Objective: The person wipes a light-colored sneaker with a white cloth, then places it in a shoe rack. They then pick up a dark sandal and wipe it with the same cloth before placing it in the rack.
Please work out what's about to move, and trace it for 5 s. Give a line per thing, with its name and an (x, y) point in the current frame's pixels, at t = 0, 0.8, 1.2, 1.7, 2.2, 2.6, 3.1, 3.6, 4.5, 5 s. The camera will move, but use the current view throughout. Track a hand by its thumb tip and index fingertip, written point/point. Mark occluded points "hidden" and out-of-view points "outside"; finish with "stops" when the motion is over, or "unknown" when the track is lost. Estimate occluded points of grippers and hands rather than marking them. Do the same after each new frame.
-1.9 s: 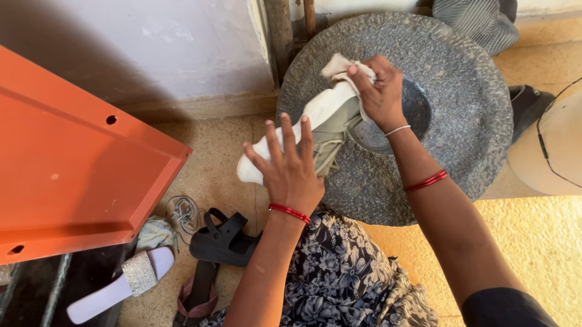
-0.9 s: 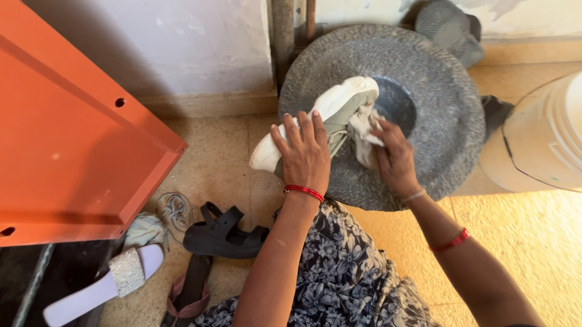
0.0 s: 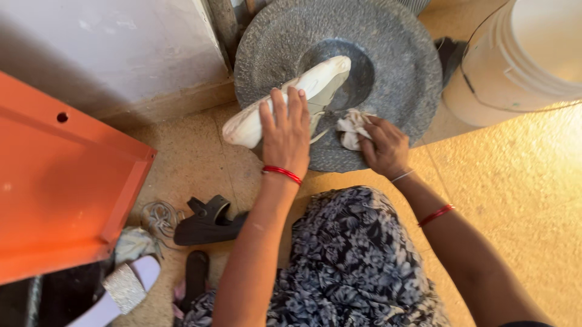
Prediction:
olive-green sneaker with white sole: (293, 104) (276, 105) (281, 103) (283, 104) (282, 110) (284, 104) (285, 102) (287, 106) (284, 105) (280, 114)
white cloth: (353, 128) (253, 85) (299, 33) (274, 105) (294, 57) (281, 115) (273, 124) (321, 78) (317, 79) (305, 96)
left hand: (298, 126)/(299, 92) (282, 146)/(252, 94) (284, 152)/(256, 101) (287, 158)/(261, 107) (286, 155)/(262, 104) (288, 155)/(262, 109) (279, 143)/(261, 110) (285, 158)/(258, 112) (303, 158)/(268, 90) (296, 137)/(268, 80)
right hand: (362, 133)/(366, 125) (275, 104)/(271, 85) (305, 48)/(318, 53) (283, 131)/(261, 117) (311, 71)/(304, 60) (306, 110)/(286, 102) (284, 147)/(271, 136) (336, 67)/(326, 64) (336, 88)/(327, 76) (314, 93)/(312, 70)

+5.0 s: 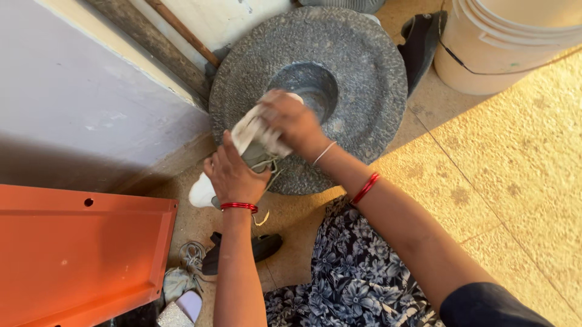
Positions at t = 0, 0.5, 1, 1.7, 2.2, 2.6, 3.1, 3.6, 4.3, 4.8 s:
olive-green sneaker with white sole: (247, 153) (252, 144) (252, 142) (236, 152) (235, 154) (229, 157) (221, 169) (238, 147) (253, 113) (248, 111)
white cloth: (262, 132) (230, 137) (291, 94) (244, 139) (247, 116) (238, 115) (224, 135) (217, 196) (250, 155) (240, 124)
left hand: (269, 167)/(227, 128) (267, 157)/(228, 134) (265, 167)/(219, 130) (261, 168)/(209, 134) (260, 168)/(208, 134) (262, 166)/(204, 138) (246, 191)/(166, 192) (260, 199)/(190, 204) (285, 170)/(229, 154) (274, 169)/(221, 149)
right hand: (272, 125)/(260, 109) (239, 160)/(231, 151) (305, 94)/(297, 82) (269, 143)/(257, 144) (275, 127)/(257, 119) (260, 121)/(242, 119) (251, 140)/(237, 137) (251, 213)/(238, 211) (277, 161)/(265, 169) (269, 147)/(248, 133)

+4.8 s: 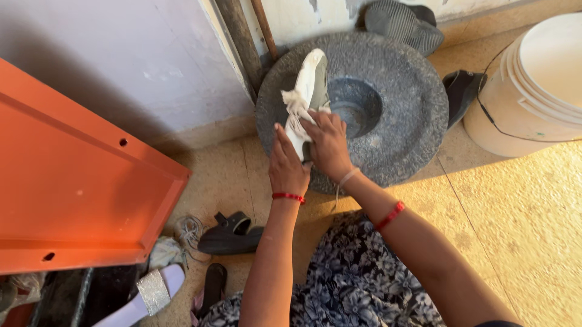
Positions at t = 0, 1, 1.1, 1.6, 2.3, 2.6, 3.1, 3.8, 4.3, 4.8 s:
olive-green sneaker with white sole: (309, 102) (310, 107) (306, 101) (312, 109) (285, 98) (283, 100) (283, 105) (286, 109) (289, 104) (294, 105)
white cloth: (297, 111) (309, 157) (316, 119) (305, 151) (285, 129) (293, 149) (318, 116) (275, 101) (286, 152) (296, 111)
left hand: (310, 162)/(276, 126) (303, 165)/(282, 133) (307, 157)/(279, 130) (296, 162)/(283, 124) (277, 149)/(265, 131) (280, 136)/(281, 127) (284, 148)/(274, 146) (283, 140)/(271, 141) (283, 135)/(272, 142) (282, 128)/(272, 137)
right hand: (315, 140)/(302, 121) (331, 158)/(321, 160) (340, 128)/(324, 119) (327, 169)/(307, 159) (305, 142)/(292, 131) (309, 174)/(293, 167) (331, 143)/(325, 132) (301, 122)/(290, 118) (307, 159)/(296, 159) (307, 132)/(303, 118)

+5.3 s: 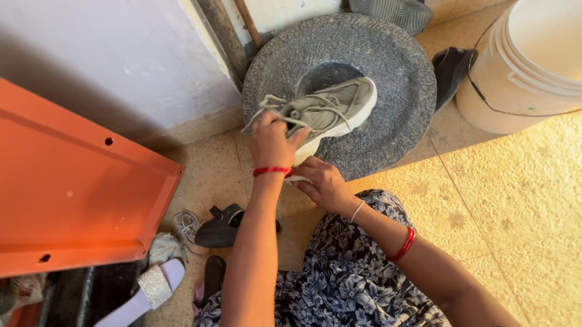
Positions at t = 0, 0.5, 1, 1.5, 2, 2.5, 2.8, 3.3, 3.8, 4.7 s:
olive-green sneaker with white sole: (318, 114) (295, 118) (288, 110) (285, 114) (294, 119) (284, 126) (285, 126) (291, 123) (284, 126) (284, 118)
white cloth: (296, 178) (265, 142) (272, 122) (279, 140) (251, 120) (293, 97) (298, 100) (258, 122) (325, 87) (349, 75)
left hand: (310, 132)/(289, 137) (258, 145)/(256, 133) (245, 125)/(246, 125) (251, 123)/(251, 125) (261, 131)/(246, 119) (261, 128)/(251, 131) (262, 126)/(250, 133) (287, 131)/(254, 124) (293, 139)/(260, 130) (286, 132)/(252, 134)
right hand: (297, 184)/(291, 172) (285, 153)/(272, 142) (282, 136)/(272, 137) (297, 144)/(292, 145) (267, 132)/(260, 118) (305, 107)/(298, 93) (316, 109)/(302, 97) (281, 131)/(271, 121) (333, 93)/(328, 83) (348, 103)/(346, 89)

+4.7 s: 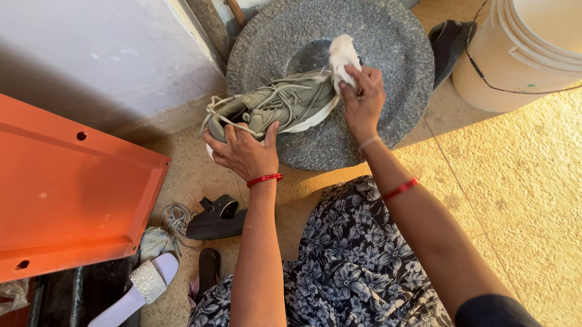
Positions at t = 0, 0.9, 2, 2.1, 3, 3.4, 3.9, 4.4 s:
olive-green sneaker with white sole: (275, 109) (271, 112) (270, 117) (270, 114) (272, 121) (275, 114) (291, 107) (286, 119)
white cloth: (343, 60) (310, 47) (280, 80) (270, 50) (285, 98) (289, 107) (243, 133) (320, 68)
left hand: (278, 124)/(242, 128) (277, 140)/(252, 122) (272, 144)/(259, 127) (273, 143)/(262, 125) (241, 154)/(223, 152) (249, 134)/(221, 120) (284, 157)/(232, 127) (284, 158)/(234, 123)
right hand: (342, 90)/(340, 75) (315, 76)/(316, 58) (300, 84)/(286, 75) (286, 76)/(274, 64) (304, 110)/(293, 98) (305, 124)/(299, 119) (274, 155)/(268, 144) (336, 85)/(323, 79)

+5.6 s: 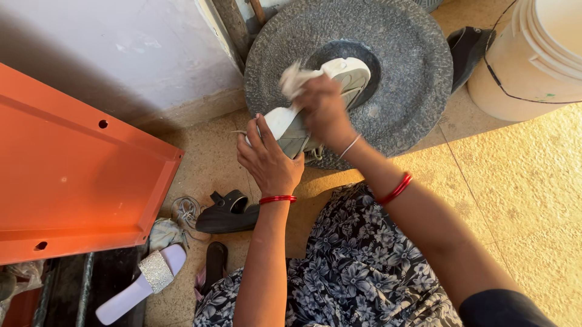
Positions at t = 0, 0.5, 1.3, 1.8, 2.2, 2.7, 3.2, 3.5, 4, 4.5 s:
olive-green sneaker with white sole: (305, 111) (307, 111) (316, 102) (309, 109) (314, 104) (310, 106) (313, 104) (316, 103) (316, 103) (304, 97)
white cloth: (296, 82) (299, 101) (286, 120) (328, 102) (306, 120) (328, 92) (352, 57) (310, 100) (367, 58) (356, 93)
left hand: (299, 151)/(258, 116) (302, 155)/(262, 118) (303, 148)/(260, 111) (316, 157)/(265, 105) (320, 151)/(288, 90) (324, 144)/(291, 103) (324, 146)/(293, 99) (315, 136)/(296, 99) (327, 144)/(296, 104) (312, 137)/(275, 100)
right hand: (304, 108)/(297, 105) (318, 124)/(306, 118) (309, 147)/(294, 142) (336, 110)/(331, 108) (320, 140)/(313, 131) (337, 111)/(328, 100) (363, 79)/(353, 65) (309, 132)/(300, 117) (377, 82)/(375, 59) (368, 101)/(361, 86)

